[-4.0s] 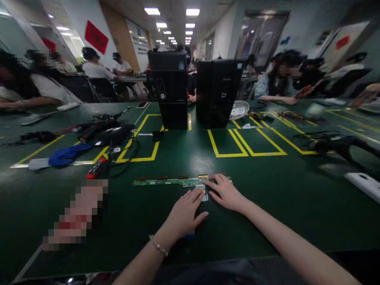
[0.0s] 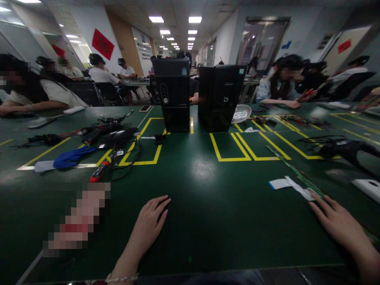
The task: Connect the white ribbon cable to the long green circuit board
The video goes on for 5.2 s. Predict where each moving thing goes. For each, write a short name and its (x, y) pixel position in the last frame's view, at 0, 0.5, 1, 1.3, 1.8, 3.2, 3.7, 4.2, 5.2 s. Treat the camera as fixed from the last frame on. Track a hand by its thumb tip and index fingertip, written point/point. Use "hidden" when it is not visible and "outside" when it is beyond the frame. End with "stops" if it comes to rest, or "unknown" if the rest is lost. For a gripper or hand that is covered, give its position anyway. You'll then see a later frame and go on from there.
white ribbon cable: hidden (295, 178) (295, 178) (295, 178) (295, 179) (301, 189) (245, 211) (187, 223) (188, 221)

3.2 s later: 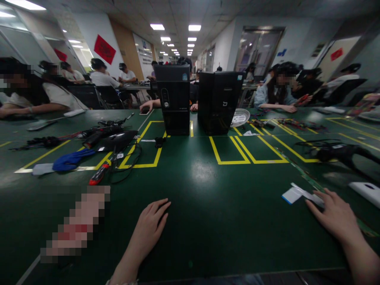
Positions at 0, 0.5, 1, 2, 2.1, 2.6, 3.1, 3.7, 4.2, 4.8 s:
white ribbon cable: (300, 192) (244, 214) (187, 227) stops
long green circuit board: (311, 180) (311, 180) (311, 180) (311, 180) (311, 180) (311, 180) (309, 181) (287, 182) (269, 182) (270, 182)
right hand: (308, 198)/(314, 193) (259, 223)/(252, 206) (201, 231)/(191, 217) (259, 194)/(265, 182) (291, 192)/(303, 189) (309, 196)/(322, 197) (319, 199)/(328, 200) unknown

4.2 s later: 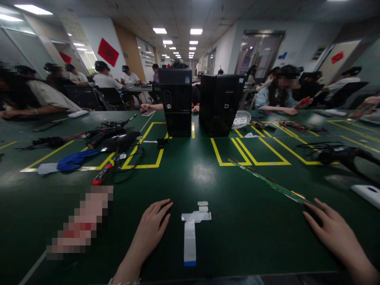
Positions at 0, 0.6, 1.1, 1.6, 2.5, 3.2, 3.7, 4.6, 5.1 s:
white ribbon cable: (190, 226) (190, 226) (190, 226) (190, 226) (190, 226) (199, 211) (199, 208) stops
long green circuit board: (271, 184) (272, 183) (223, 179) (190, 185) (188, 187) (186, 192) stops
left hand: (167, 214)/(173, 203) (167, 214)/(173, 203) (167, 214)/(173, 203) (167, 214)/(173, 203) (168, 214)/(173, 203) (208, 227)/(211, 212) (210, 225)/(211, 208) (209, 223)/(210, 207) (208, 222)/(210, 206)
right hand: (307, 214)/(305, 204) (304, 205)/(311, 199) (254, 192)/(255, 180) (220, 203)/(223, 186) (219, 201)/(213, 190) (217, 209)/(210, 195) (216, 210)/(209, 196) stops

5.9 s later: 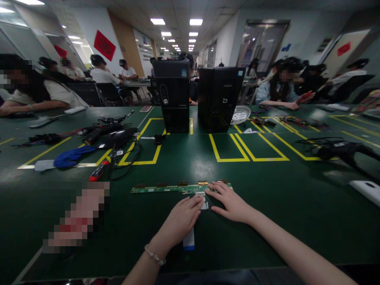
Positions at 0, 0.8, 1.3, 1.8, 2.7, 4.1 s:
white ribbon cable: (194, 211) (193, 213) (189, 216) (189, 216) (189, 217) hidden
left hand: (200, 211)/(206, 201) (200, 211)/(207, 200) (169, 208)/(176, 198) (160, 211)/(165, 201) stops

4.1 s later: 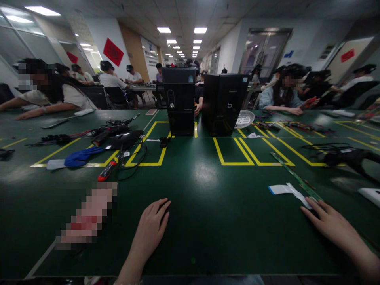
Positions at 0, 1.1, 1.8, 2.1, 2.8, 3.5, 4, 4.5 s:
white ribbon cable: hidden (307, 186) (307, 186) (307, 186) (308, 192) (308, 197) (317, 211) hidden

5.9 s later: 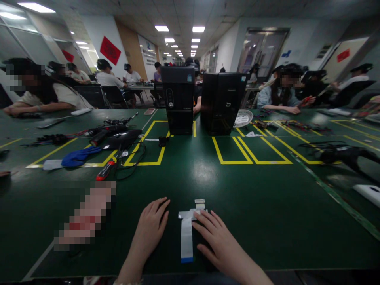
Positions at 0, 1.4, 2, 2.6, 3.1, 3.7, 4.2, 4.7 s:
long green circuit board: (319, 182) (303, 182) (272, 187) (262, 186) (254, 185) (199, 185) (188, 187) (184, 188)
right hand: (201, 248)/(191, 226) (324, 217)/(333, 214) (328, 221)/(321, 209) unknown

